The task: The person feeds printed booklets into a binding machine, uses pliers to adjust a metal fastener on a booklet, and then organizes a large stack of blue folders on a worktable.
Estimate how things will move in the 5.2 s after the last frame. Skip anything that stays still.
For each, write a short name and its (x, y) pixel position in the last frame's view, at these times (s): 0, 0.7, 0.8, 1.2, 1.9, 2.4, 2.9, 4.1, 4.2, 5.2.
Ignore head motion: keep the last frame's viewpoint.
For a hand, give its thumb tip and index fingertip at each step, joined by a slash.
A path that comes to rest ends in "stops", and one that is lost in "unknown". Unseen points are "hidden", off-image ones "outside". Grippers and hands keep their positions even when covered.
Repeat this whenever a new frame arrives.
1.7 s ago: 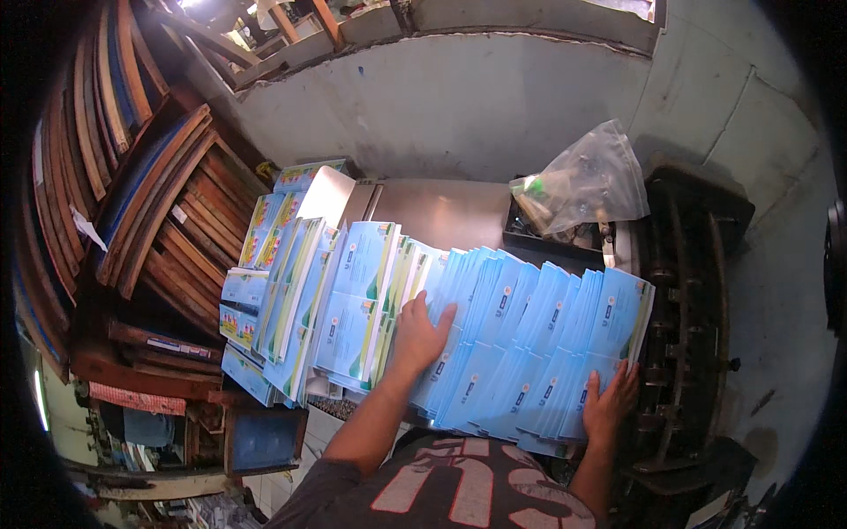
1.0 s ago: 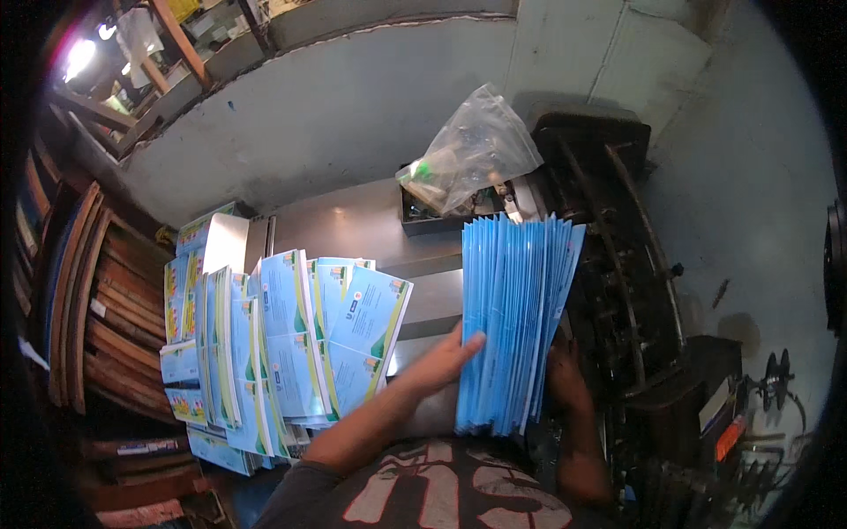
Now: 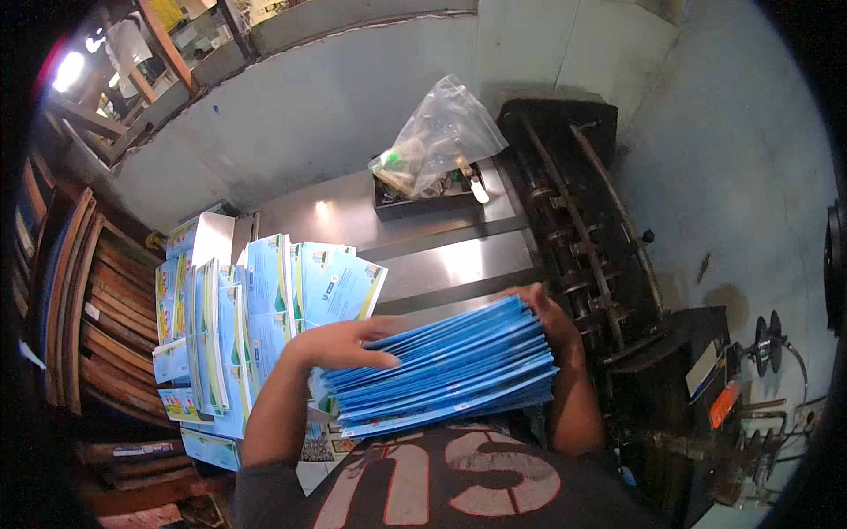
stack of blue folded booklets: (443, 368) (440, 355) (445, 355) (437, 343) (450, 333) (451, 345) (448, 358) stops
left hand: (379, 358)/(390, 323) (298, 358)/(337, 321) (305, 354)/(343, 319) (313, 327)/(360, 326) (312, 312)/(352, 317) (311, 315)/(350, 326) (299, 359)/(336, 320) (332, 333)/(361, 312) (320, 327)/(361, 312) (358, 364)/(355, 325)
right hand: (541, 282)/(498, 301) (582, 331)/(540, 303) (582, 327)/(541, 303) (465, 368)/(498, 299) (368, 423)/(352, 364) (527, 252)/(511, 231) (584, 352)/(541, 322) (564, 328)/(544, 296) (572, 326)/(547, 296) (548, 333)/(546, 300)

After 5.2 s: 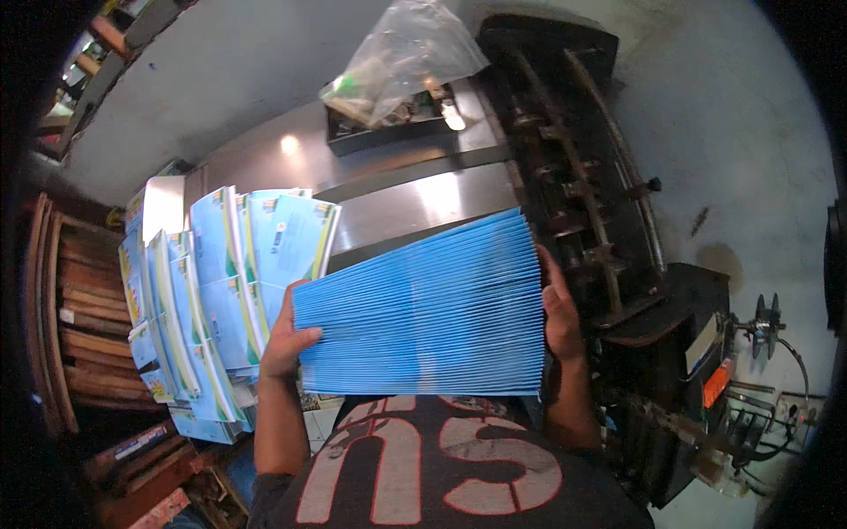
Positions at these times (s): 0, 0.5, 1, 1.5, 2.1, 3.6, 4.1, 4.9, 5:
stack of blue folded booklets: (423, 315) (421, 313) (426, 323) (427, 326) (416, 321) (409, 308) (407, 306) (410, 317) (411, 319)
left hand: (320, 331)/(316, 281) (267, 297)/(317, 290) (264, 310)/(313, 280) (294, 314)/(305, 274) (255, 332)/(297, 308) (343, 371)/(326, 349) (338, 372)/(325, 353) (322, 364)/(309, 346) (319, 364)/(308, 347)
right hand: (541, 292)/(538, 249) (577, 234)/(525, 205) (571, 276)/(514, 242) (535, 282)/(515, 243) (547, 329)/(516, 274) (486, 353)/(514, 250) (482, 349)/(516, 256) (485, 345)/(501, 261) (484, 346)/(502, 261)

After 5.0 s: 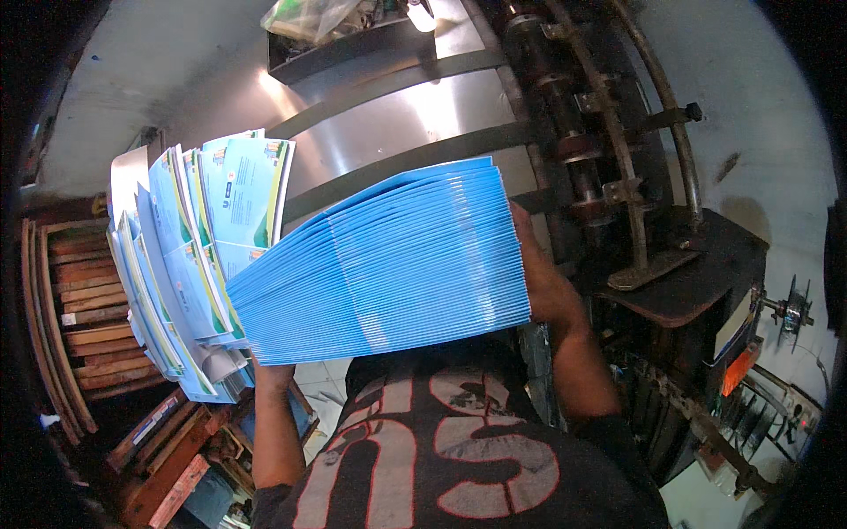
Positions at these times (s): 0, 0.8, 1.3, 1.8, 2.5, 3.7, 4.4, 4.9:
stack of blue folded booklets: (384, 267) (387, 272) (387, 271) (386, 267) (384, 266) (383, 265) (379, 285) (362, 282)
left hand: (294, 323)/(282, 305) (296, 326)/(286, 310) (297, 322)/(287, 304) (297, 326)/(286, 307) (289, 325)/(282, 312) (297, 326)/(287, 311) (306, 316)/(299, 277) (319, 315)/(303, 273)
right hand: (469, 302)/(491, 193) (471, 308)/(490, 196) (474, 303)/(496, 199) (470, 299)/(493, 199) (468, 299)/(489, 193) (470, 298)/(492, 194) (482, 301)/(503, 222) (409, 209)/(435, 215)

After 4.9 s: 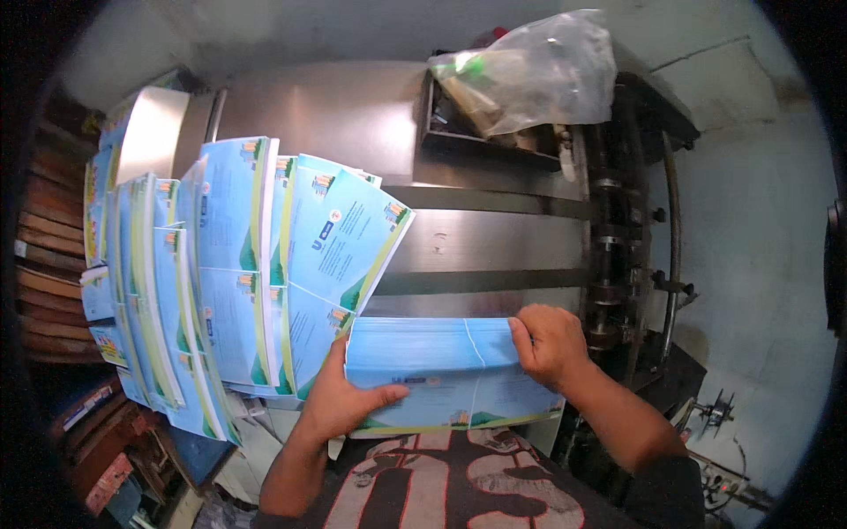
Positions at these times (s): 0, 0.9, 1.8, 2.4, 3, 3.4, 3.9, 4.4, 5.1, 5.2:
stack of blue folded booklets: (453, 370) (464, 377) (530, 345) (524, 348) (525, 347) (504, 351) (590, 328) (505, 292) (444, 327) (447, 318)
left hand: (402, 392)/(364, 338) (395, 393)/(350, 332) (511, 354)/(510, 284) (513, 350)/(510, 278) (510, 339)/(507, 261) (494, 340)/(502, 287) (495, 276)/(478, 249) (492, 274)/(476, 268) (491, 321)/(498, 268) (492, 321)/(499, 278)
right hand: (513, 323)/(526, 331) (520, 403)/(529, 346) (512, 392)/(524, 355) (506, 405)/(509, 372) (508, 408)/(513, 376) (497, 398)/(498, 382) (637, 408)/(635, 365) (528, 305)/(516, 300) (621, 330)/(641, 298) (568, 323)/(596, 282)

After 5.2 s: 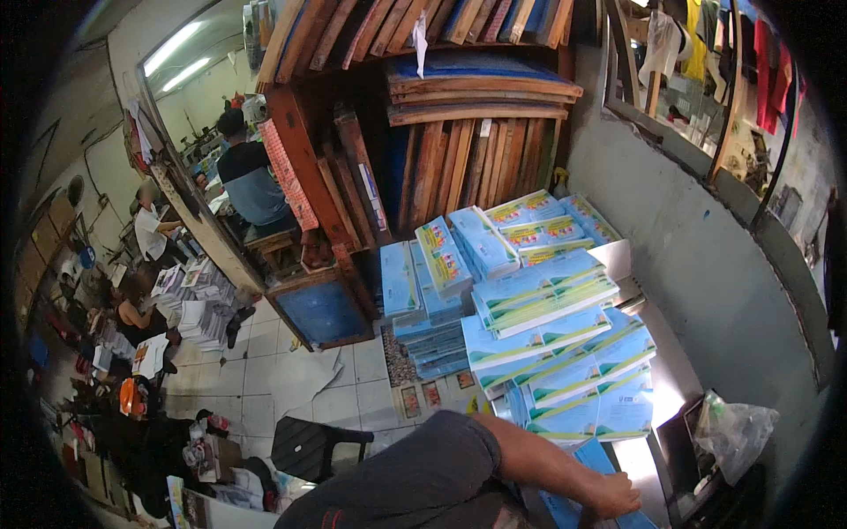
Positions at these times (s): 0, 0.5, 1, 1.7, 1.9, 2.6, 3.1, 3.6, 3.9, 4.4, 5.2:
stack of blue folded booklets: (593, 489) (580, 489) (616, 517) (594, 513) (578, 517) (469, 433) (265, 377) (219, 402) (218, 414) (190, 503) (183, 516)
left hand: (596, 517)/(626, 502) outside/(596, 528) (580, 424)/(591, 439) (505, 487)/(566, 442) (511, 492)/(562, 441) (425, 452)/(454, 399) (271, 397)/(277, 393) (249, 439)/(260, 446) (252, 456)/(266, 465) outside outside
right hand: outside outside outside outside outside (527, 478)/(559, 454) (353, 359)/(360, 349) (268, 362)/(274, 369) (259, 384)/(265, 393) (219, 477)/(227, 481) (205, 481)/(214, 480)

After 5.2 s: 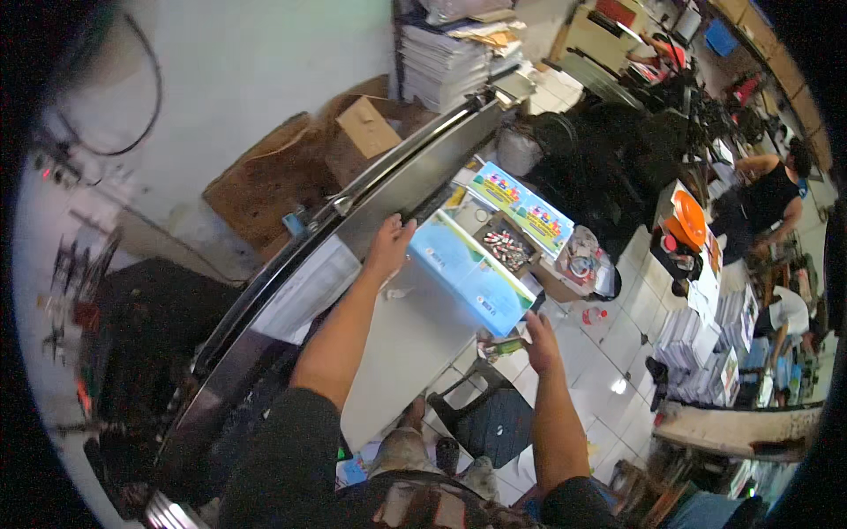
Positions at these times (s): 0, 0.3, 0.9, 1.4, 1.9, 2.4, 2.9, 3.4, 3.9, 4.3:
stack of blue folded booklets: (470, 274) (445, 304) hidden hidden hidden hidden hidden hidden hidden hidden
left hand: (416, 226)/(396, 215) (329, 448)/(319, 435) outside outside outside outside outside outside outside outside
right hand: (524, 310)/(522, 306) (529, 401)/(528, 397) (402, 475)/(402, 463) outside outside outside outside outside (196, 519)/(194, 515) (194, 516)/(193, 511)

